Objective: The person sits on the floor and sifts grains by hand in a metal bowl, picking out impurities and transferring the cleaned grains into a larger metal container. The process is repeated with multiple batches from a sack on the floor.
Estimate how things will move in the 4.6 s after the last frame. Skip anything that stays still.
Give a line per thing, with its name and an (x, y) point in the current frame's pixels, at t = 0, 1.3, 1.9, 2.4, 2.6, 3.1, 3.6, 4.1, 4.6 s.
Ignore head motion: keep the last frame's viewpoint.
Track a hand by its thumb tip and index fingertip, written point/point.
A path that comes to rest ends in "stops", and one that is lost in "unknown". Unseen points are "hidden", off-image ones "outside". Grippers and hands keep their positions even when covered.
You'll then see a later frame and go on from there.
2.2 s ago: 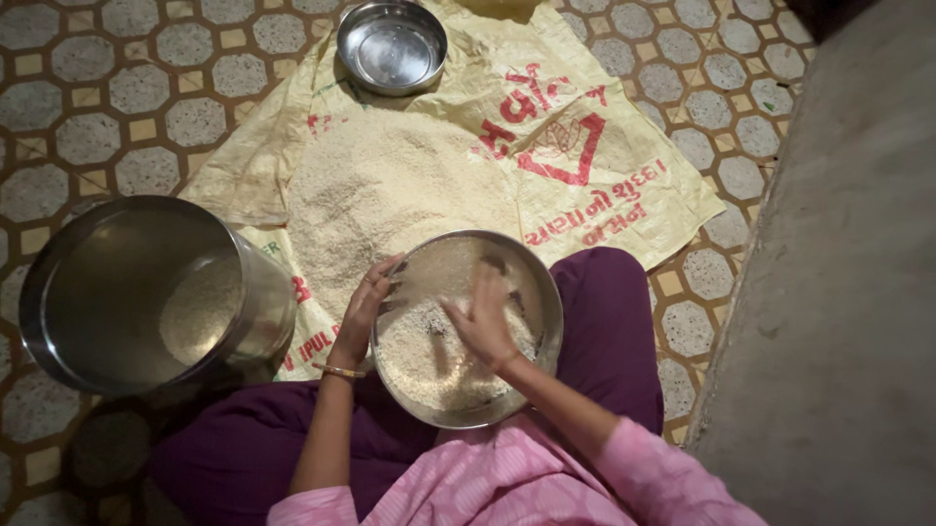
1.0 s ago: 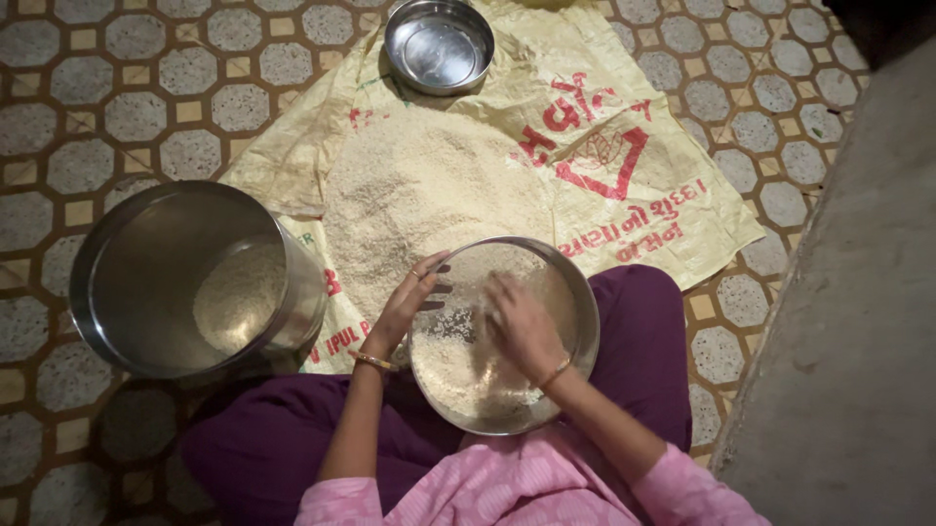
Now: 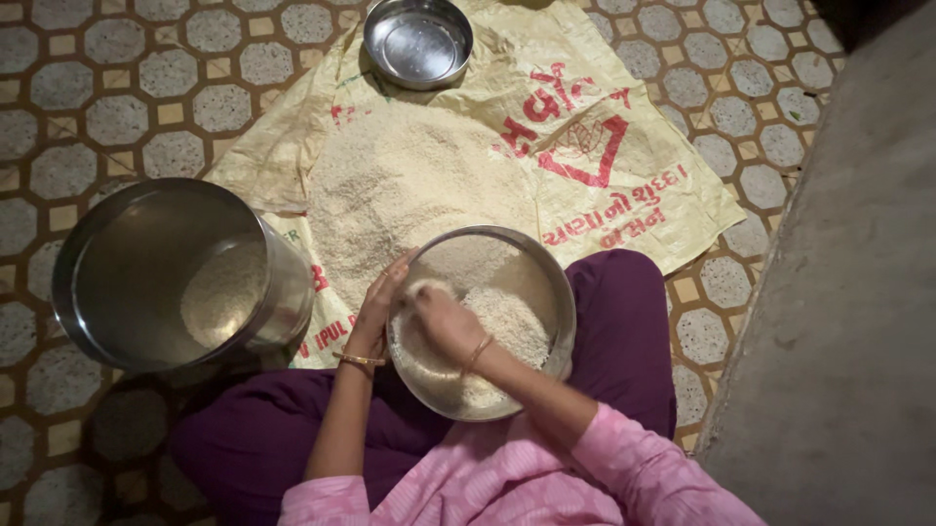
right hand: (420, 309)/(416, 303) (507, 314)/(499, 307) (515, 354)/(515, 351) (498, 396)/(506, 396) (435, 402)/(430, 393) (495, 282)/(498, 261) (476, 366)/(467, 363) (511, 315)/(499, 307) (517, 291)/(522, 274)

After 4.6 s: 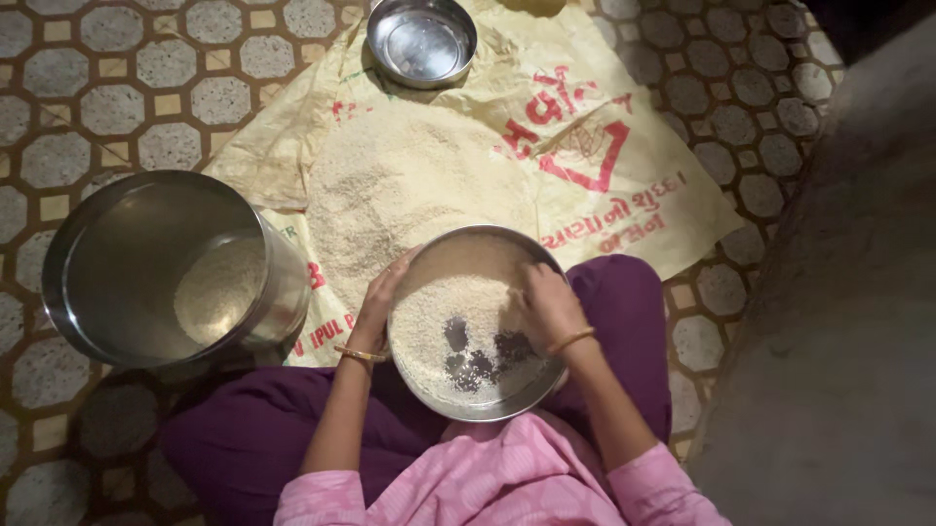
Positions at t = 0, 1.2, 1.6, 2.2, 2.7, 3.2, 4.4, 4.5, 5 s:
right hand: (519, 295)/(525, 277) (410, 343)/(400, 319) (491, 296)/(485, 279) (458, 328)/(453, 295) (454, 288)/(446, 267) (505, 349)/(533, 306) (415, 343)/(405, 305) (414, 367)/(404, 343) (497, 301)/(490, 290)

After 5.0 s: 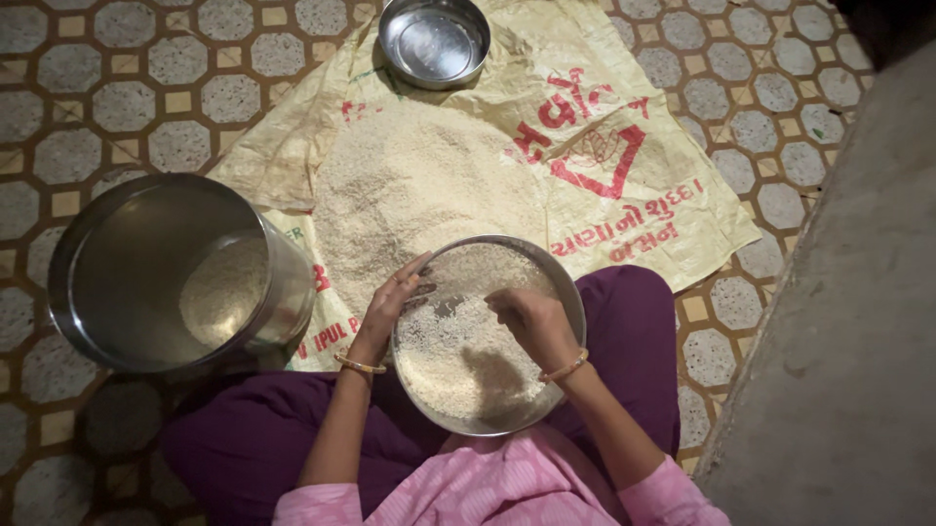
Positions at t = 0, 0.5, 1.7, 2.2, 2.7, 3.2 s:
right hand: (499, 312)/(493, 302) (487, 310)/(482, 303) (450, 346)/(426, 326) (416, 347)/(406, 337) (490, 303)/(477, 293) (463, 335)/(451, 329)

